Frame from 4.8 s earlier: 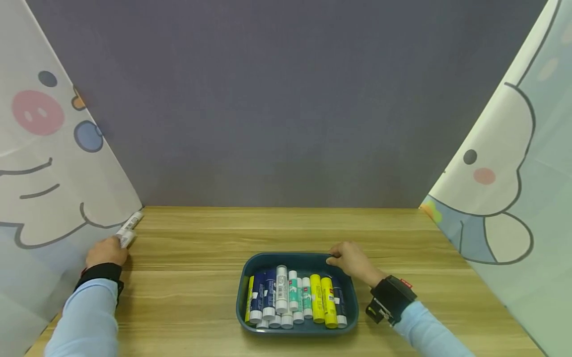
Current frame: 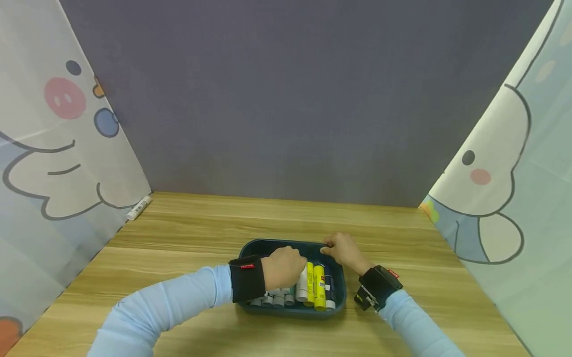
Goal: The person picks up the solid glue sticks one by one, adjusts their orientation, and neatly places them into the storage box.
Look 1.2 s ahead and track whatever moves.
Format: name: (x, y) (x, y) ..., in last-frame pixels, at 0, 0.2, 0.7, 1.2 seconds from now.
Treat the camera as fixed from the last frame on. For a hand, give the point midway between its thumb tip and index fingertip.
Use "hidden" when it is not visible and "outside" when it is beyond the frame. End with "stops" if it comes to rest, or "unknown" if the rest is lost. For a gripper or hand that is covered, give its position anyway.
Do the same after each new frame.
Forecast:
left hand: (297, 280) (296, 280) (293, 273) (276, 246)

